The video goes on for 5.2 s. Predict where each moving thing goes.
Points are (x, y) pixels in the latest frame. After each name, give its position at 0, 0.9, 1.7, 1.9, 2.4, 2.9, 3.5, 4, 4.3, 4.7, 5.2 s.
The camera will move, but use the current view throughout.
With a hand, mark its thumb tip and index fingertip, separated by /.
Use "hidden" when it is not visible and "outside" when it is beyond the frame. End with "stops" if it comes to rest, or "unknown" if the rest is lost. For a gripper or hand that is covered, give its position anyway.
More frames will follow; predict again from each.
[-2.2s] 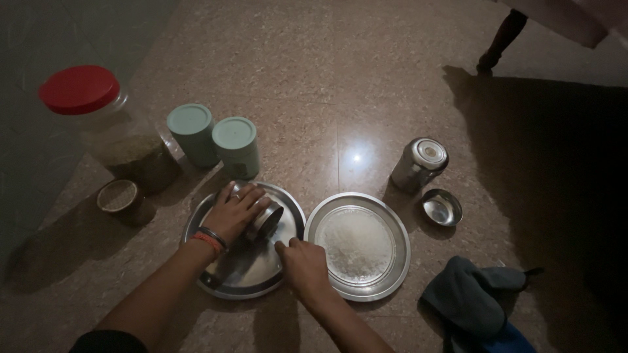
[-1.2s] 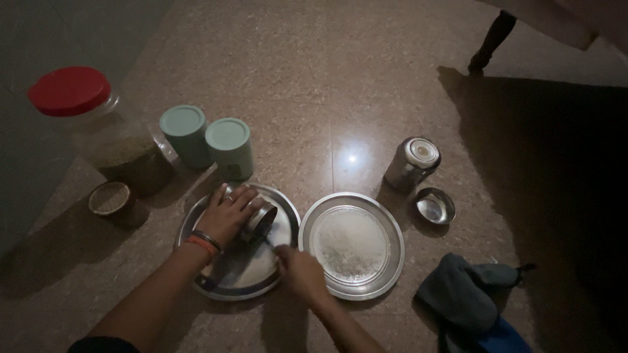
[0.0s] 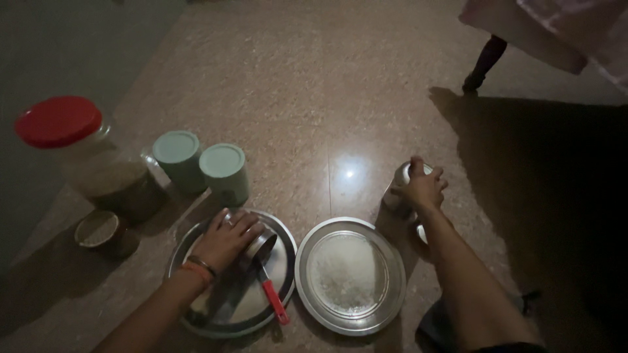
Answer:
red-handled knife: (267, 282) (267, 282) (267, 282) (267, 282) (264, 277) (283, 267) (275, 264) (283, 264) (281, 268) (276, 276) (283, 267)
lidded steel jar: (408, 186) outside hidden hidden hidden hidden hidden hidden hidden hidden hidden
right hand: (391, 190)/(412, 159) outside/(249, 349) (256, 320)/(261, 300) (257, 315)/(264, 298) (260, 301)/(265, 284) (297, 291)/(290, 272) (287, 272)/(286, 269) (292, 268)/(293, 266) (289, 272)/(289, 271) (283, 279)/(279, 277) (293, 277)/(290, 270)

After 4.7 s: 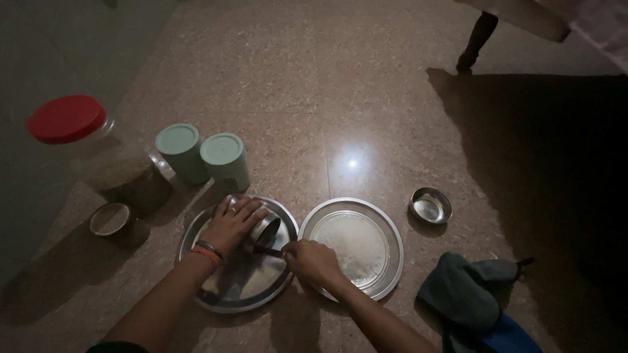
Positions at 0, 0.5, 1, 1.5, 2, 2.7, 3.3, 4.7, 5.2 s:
open steel canister: (252, 221) (254, 219) (253, 221) (253, 223) (240, 229) (243, 228) (248, 224) stops
red-handled knife: (281, 254) (287, 245) (281, 251) (273, 260) (283, 253) (277, 255) (277, 243) (278, 251) (268, 260)
left hand: (247, 223)/(265, 209) (246, 225)/(266, 210) (248, 223)/(265, 210) (246, 225)/(265, 210) (229, 235)/(264, 214) (243, 241)/(264, 221) (243, 244)/(265, 220) (244, 229)/(266, 216) (243, 237)/(262, 218)
right hand: (286, 255)/(283, 255) (296, 253)/(294, 247) (293, 263)/(286, 249) (283, 266)/(278, 263) (295, 262)/(291, 257) (288, 264)/(286, 258) (287, 248)/(285, 247) (285, 255)/(281, 252) (270, 262)/(264, 257)

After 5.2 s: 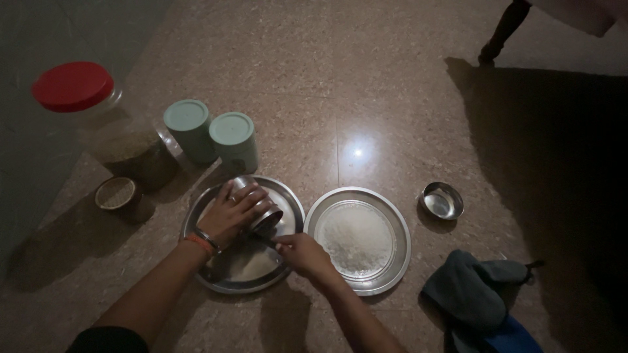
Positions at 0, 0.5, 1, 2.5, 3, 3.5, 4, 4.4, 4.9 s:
red-handled knife: (276, 244) (276, 242) (282, 240) (283, 242) (283, 244) (285, 241) (295, 230) (293, 228) (300, 226)
left hand: (250, 219)/(272, 202) (250, 219)/(269, 203) (256, 214)/(278, 195) (251, 235)/(284, 191) (251, 234)/(283, 192) (252, 231)/(284, 193) (258, 218)/(283, 196) (278, 201)/(286, 194) (253, 231)/(288, 196)
right hand: (277, 247)/(271, 241) (282, 245)/(276, 243) (287, 247)/(279, 240) (298, 257)/(286, 235) (297, 254)/(285, 234) (299, 252)/(286, 236) (304, 243)/(298, 237) (301, 240)/(291, 233) (309, 235)/(301, 231)

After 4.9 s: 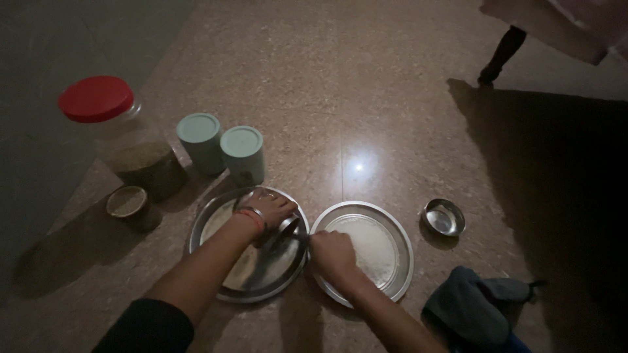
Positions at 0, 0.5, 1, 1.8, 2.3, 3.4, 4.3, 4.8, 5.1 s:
red-handled knife: (305, 238) (303, 238) (294, 248) (301, 241) (288, 249) (298, 232) (289, 243) (291, 247) (300, 235)
left hand: (258, 243)/(293, 209) (271, 232)/(299, 206) (276, 227)/(299, 205) (264, 235)/(291, 209) (260, 223)/(281, 205) (270, 222)/(284, 206) (265, 232)/(288, 205) (276, 219)/(292, 205) (277, 216)/(290, 207)
right hand: (313, 247)/(306, 244) (312, 247)/(314, 250) (308, 254)/(309, 253) (311, 253)/(309, 251) (301, 256)/(289, 249) (306, 255)/(298, 232) (299, 251)/(292, 242) (303, 254)/(288, 242) (311, 250)/(299, 235)

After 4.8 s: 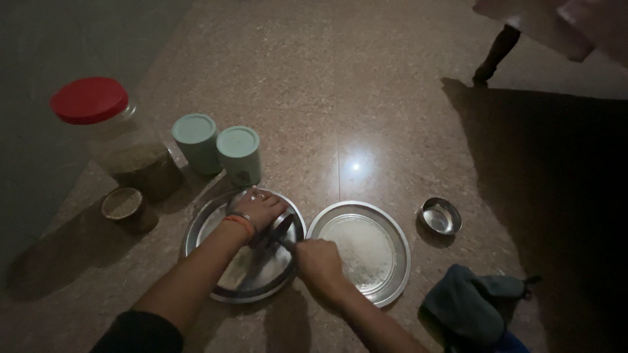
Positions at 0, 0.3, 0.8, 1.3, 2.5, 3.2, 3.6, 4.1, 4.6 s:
red-handled knife: (289, 245) (298, 233) (274, 254) (277, 259) (277, 259) (276, 260) (287, 244) (300, 234) (295, 236)
left hand: (273, 218)/(289, 204) (274, 214)/(287, 206) (265, 230)/(285, 207) (272, 213)/(284, 206) (269, 220)/(284, 205) (273, 212)/(282, 205) (266, 223)/(283, 205) (272, 214)/(285, 205) (265, 226)/(283, 204)
right hand: (301, 252)/(285, 240) (309, 247)/(297, 233) (275, 278)/(274, 258) (293, 302)/(288, 269) (354, 165)/(380, 142) (277, 274)/(283, 263) (297, 264)/(294, 247) (311, 253)/(309, 239) (302, 250)/(295, 237)

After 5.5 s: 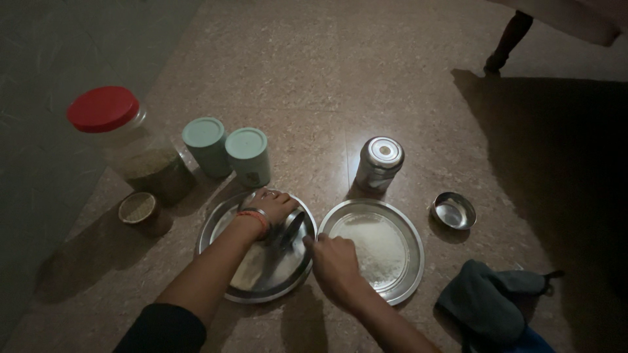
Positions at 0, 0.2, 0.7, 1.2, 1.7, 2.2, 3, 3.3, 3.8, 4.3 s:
open steel canister: (275, 213) (274, 213) (274, 214) (275, 214) (275, 213) (272, 214) (275, 213) (273, 213) (274, 214) (259, 205)
red-handled knife: (307, 238) (306, 237) (305, 234) (308, 228) (304, 245) (298, 252) (315, 243) (307, 237) (310, 234) (314, 236)
left hand: (281, 219)/(295, 206) (281, 220)/(294, 206) (280, 226)/(296, 208) (276, 229)/(295, 208) (279, 222)/(294, 206) (277, 228)/(296, 205) (286, 215)/(295, 206) (269, 238)/(292, 208) (276, 231)/(292, 208) (284, 218)/(289, 210)
right hand: (315, 250)/(306, 240) (317, 251)/(307, 239) (311, 240)/(308, 237) (318, 253)/(306, 224) (317, 263)/(305, 244) (311, 263)/(301, 251) (321, 256)/(311, 243) (321, 255)/(311, 246) (319, 255)/(311, 241) (328, 251)/(316, 236)

